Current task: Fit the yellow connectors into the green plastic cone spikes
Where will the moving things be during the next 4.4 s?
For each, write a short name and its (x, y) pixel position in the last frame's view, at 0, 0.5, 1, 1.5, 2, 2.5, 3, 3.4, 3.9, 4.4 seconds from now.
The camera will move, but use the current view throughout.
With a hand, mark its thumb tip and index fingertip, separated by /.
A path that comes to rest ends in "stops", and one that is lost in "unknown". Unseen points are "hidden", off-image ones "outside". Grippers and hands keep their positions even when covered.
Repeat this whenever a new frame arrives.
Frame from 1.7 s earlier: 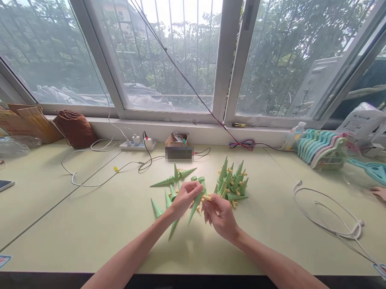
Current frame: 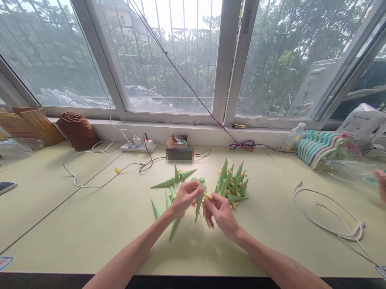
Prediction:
green plastic cone spike: (199, 204) (197, 205) (191, 207) (196, 206) (197, 205) (192, 207) (191, 208) (196, 206) (197, 205) (191, 208)
yellow connector: (208, 197) (206, 199) (204, 203) (207, 200) (206, 198) (205, 203) (204, 204) (207, 200) (206, 199) (204, 203)
left hand: (205, 188)/(201, 193) (205, 187)/(199, 196) (206, 189)/(198, 201) (206, 189)/(203, 195) (206, 190)/(201, 196) (206, 189)/(199, 200) (206, 190)/(199, 200) (207, 190)/(202, 196) (207, 190)/(201, 196) (207, 192)/(198, 201)
right hand: (205, 198)/(207, 208) (204, 200)/(204, 211) (205, 207)/(207, 217) (204, 200)/(204, 212) (204, 200)/(203, 212) (202, 207)/(206, 215) (209, 215)/(209, 218) (203, 201)/(202, 214) (204, 200)/(202, 212) (203, 212)/(207, 219)

